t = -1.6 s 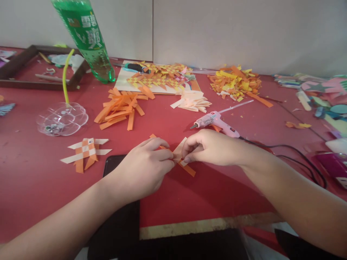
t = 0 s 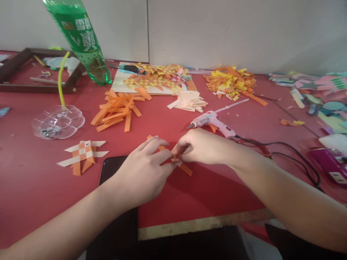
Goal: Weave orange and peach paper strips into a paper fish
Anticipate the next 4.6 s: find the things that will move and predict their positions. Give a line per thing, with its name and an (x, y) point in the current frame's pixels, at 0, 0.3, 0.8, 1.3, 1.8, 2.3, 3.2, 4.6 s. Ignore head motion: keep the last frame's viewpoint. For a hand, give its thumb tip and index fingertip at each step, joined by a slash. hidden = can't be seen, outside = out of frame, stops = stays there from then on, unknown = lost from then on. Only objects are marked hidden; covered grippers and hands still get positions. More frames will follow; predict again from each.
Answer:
orange paper strip: (170, 155) (170, 155) (170, 155) (170, 155) (170, 156) (170, 154) hidden (172, 137)
peach paper strip: (178, 161) (181, 158) (182, 155) (181, 155) (181, 155) (183, 150) (184, 145) (184, 146)
peach paper strip: hidden (175, 151) (177, 148) (176, 148) (176, 148) (177, 146) (177, 144) (180, 149)
left hand: (166, 167)/(171, 169) (165, 169)/(170, 171) (166, 169)/(175, 169) (168, 170)/(178, 168) (167, 172)/(173, 171) (166, 169)/(178, 164) (164, 161)/(177, 156) (132, 105)/(121, 98)
right hand: (181, 158)/(175, 160) (182, 155)/(180, 155) (192, 146)/(188, 147) (191, 146)/(187, 146) (194, 149)/(187, 149) (195, 165)/(181, 161) (185, 164)/(176, 161) (191, 151)/(183, 150)

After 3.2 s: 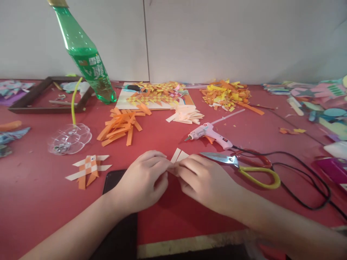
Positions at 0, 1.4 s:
left hand: (163, 174)/(175, 169) (133, 121)/(124, 115)
right hand: (184, 177)/(175, 174) (188, 164)/(180, 163)

